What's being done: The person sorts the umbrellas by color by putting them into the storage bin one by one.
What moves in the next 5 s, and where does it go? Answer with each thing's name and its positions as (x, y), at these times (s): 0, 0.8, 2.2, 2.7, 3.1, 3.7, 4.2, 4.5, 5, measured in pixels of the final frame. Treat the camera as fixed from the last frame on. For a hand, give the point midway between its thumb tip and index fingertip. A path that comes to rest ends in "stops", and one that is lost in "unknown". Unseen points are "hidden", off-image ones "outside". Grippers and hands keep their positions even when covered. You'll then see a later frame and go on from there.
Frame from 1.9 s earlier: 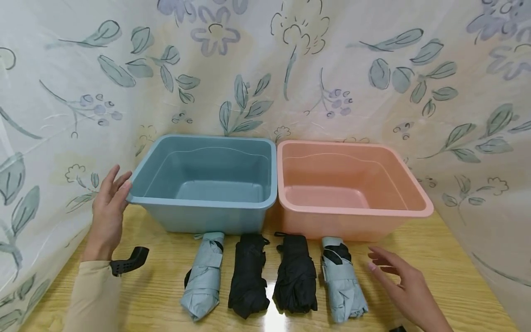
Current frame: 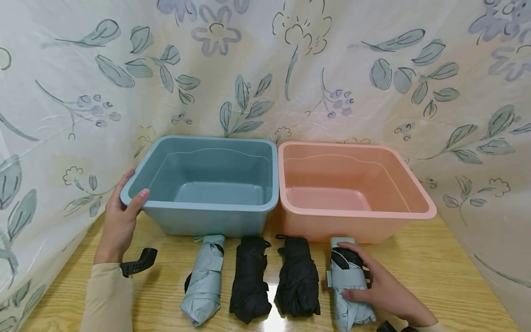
light blue folded umbrella: (349, 281) (341, 274) (186, 162) (171, 171) (167, 177) (167, 184) (168, 187) (175, 191) (175, 191)
right hand: (342, 267) (340, 256) (185, 145) (170, 156) (164, 161) (161, 167) (160, 170) (158, 167) (173, 159)

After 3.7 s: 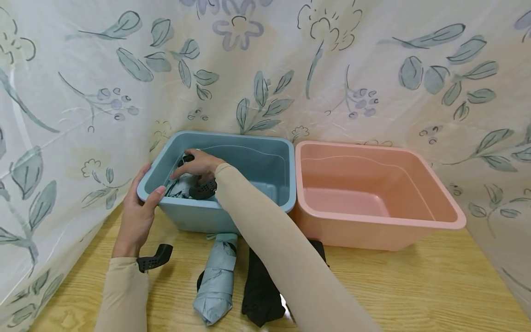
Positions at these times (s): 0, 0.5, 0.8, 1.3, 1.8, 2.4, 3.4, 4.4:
light blue folded umbrella: (183, 181) (184, 184) (192, 189) stops
black folded umbrella: (318, 250) (318, 250) (318, 250) (318, 250) (318, 250) (318, 250) (318, 250) (310, 281)
right hand: (177, 164) (176, 167) (175, 164) (189, 156) (209, 155) (261, 183) (329, 256) (306, 266)

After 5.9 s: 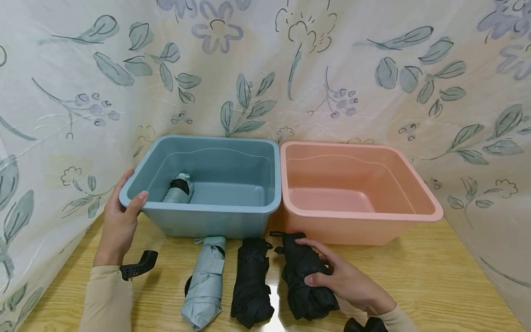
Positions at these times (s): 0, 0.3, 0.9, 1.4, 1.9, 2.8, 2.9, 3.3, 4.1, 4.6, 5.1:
black folded umbrella: (307, 277) (311, 279) (319, 287) (336, 246) (327, 175) (303, 179) (302, 181) (302, 187) (299, 190) stops
right hand: (301, 260) (306, 259) (314, 269) (333, 228) (323, 161) (293, 170) (293, 173) (291, 182) (290, 185) (290, 186) (293, 182)

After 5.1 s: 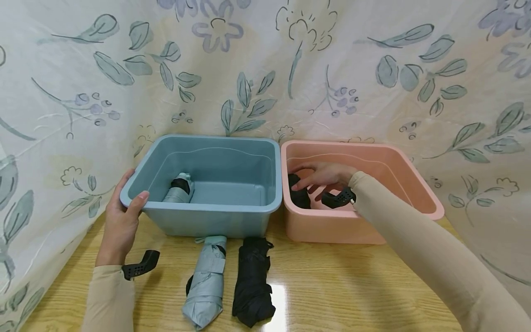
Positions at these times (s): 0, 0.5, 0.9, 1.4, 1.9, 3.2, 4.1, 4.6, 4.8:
right hand: (293, 181) (300, 170) (304, 168) (308, 207) (283, 248) (247, 266) (234, 274) (239, 273) (242, 270)

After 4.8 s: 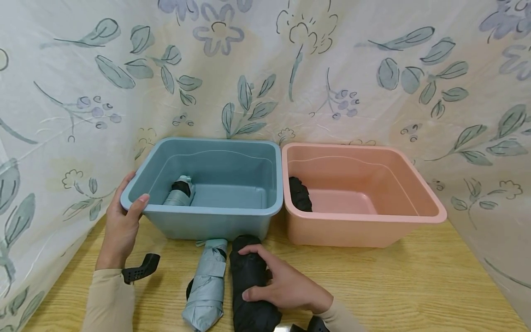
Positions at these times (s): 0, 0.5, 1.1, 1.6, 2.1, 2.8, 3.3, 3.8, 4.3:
black folded umbrella: (251, 287) (259, 284) (306, 248) (331, 185) (343, 167) (335, 185) (329, 191) (325, 194) (320, 198)
right hand: (242, 274) (252, 270) (309, 219) (333, 164) (338, 149) (323, 176) (317, 187) stops

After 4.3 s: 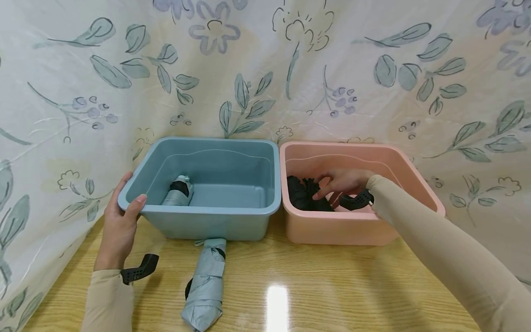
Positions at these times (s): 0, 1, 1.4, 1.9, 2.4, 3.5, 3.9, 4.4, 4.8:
right hand: (316, 190) (322, 173) (323, 172) (310, 200) (275, 242) (203, 267) (195, 271) (189, 279) (197, 281)

